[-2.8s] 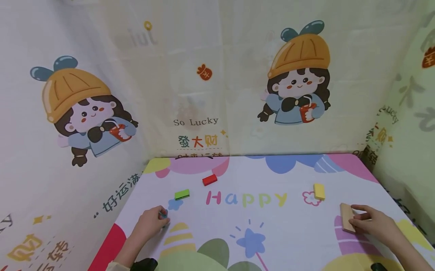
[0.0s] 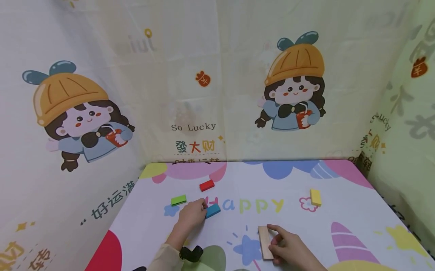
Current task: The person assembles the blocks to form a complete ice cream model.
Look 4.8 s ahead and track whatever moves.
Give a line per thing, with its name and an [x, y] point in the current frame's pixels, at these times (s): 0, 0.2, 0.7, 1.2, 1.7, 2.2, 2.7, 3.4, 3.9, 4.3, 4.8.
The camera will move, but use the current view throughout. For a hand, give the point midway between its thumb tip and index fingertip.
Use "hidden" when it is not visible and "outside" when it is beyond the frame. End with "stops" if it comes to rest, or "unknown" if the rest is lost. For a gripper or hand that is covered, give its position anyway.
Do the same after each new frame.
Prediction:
blue block: [212, 211] [219, 210] [235, 210] [245, 211] [253, 215] [253, 215] [257, 216] [257, 222] stops
left hand: [206, 213] [213, 212] [231, 210] [241, 212] [246, 211] [242, 210] [245, 212] [247, 218] [247, 222] [256, 232] [267, 257]
right hand: [268, 241] [267, 241] [266, 241] [263, 245] [264, 237] [270, 221] [272, 223] [272, 226] [272, 228] [271, 229] [285, 223]

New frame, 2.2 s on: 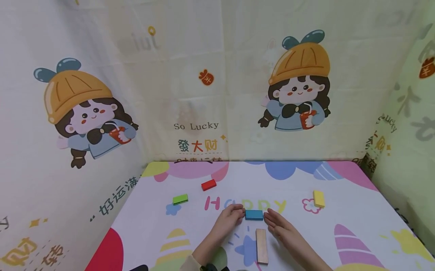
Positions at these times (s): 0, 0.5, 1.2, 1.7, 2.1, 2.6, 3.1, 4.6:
blue block: [254, 215] [258, 216] [259, 222] stops
yellow block: [319, 199] [319, 199] [319, 199] [319, 199] [319, 199] [319, 199] [319, 197] [310, 197]
left hand: [244, 210] [247, 212] [249, 218] [249, 222] [257, 232] [268, 258] [266, 256] [265, 254]
right hand: [271, 221] [274, 224] [273, 226] [274, 229] [273, 229] [287, 224] [317, 208] [316, 204]

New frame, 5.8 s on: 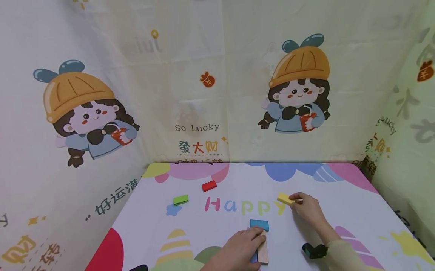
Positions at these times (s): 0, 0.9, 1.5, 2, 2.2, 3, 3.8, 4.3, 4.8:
yellow block: [286, 199] [271, 200] [260, 202] [260, 203] [260, 203] [259, 203] [258, 213] stops
left hand: [267, 257] [267, 257] [267, 257] [270, 250] [261, 222] [251, 205] [250, 214] [250, 217] [249, 220]
right hand: [294, 204] [277, 206] [268, 207] [273, 200] [279, 201] [277, 203] [277, 211] [278, 213] [275, 216]

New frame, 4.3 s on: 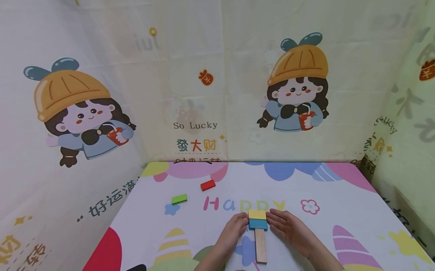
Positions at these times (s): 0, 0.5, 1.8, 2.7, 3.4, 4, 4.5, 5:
green block: [179, 199] [179, 199] [181, 199] [180, 199] [184, 199] [193, 199] [204, 199] [206, 198]
left hand: [248, 217] [247, 220] [184, 201] [170, 203] [173, 202] [183, 202] [195, 201] [197, 201]
right hand: [277, 213] [273, 216] [260, 247] stops

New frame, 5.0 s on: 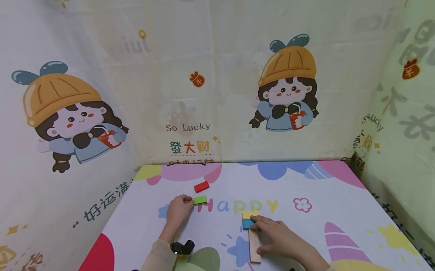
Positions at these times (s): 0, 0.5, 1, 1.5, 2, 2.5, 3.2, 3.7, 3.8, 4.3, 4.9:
green block: [200, 200] [205, 200] [216, 199] [227, 199] [238, 201] [246, 201] [250, 202] [250, 202] [249, 203] [250, 204] [249, 206]
left hand: [191, 203] [197, 203] [209, 201] [220, 201] [230, 202] [240, 203] [235, 197] [234, 198] [235, 199] [235, 201] [237, 206]
right hand: [253, 245] [253, 245] [252, 245] [252, 245] [252, 245] [252, 245] [250, 232] [267, 208] [266, 208] [265, 210] [266, 214]

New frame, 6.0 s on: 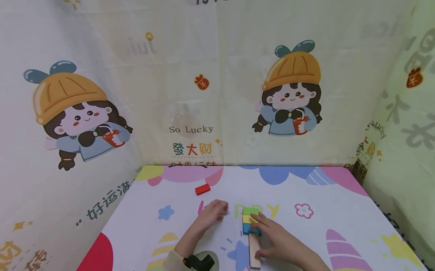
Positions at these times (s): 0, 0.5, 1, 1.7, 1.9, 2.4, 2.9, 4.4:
red block: [203, 189] [204, 189] [202, 189] [203, 190] [203, 189] [211, 192] [221, 194] [249, 203]
left hand: [226, 206] [204, 195] [198, 194] [200, 195] [200, 196] [208, 199] [219, 200] [244, 207]
right hand: [252, 245] [254, 251] [253, 252] [253, 254] stops

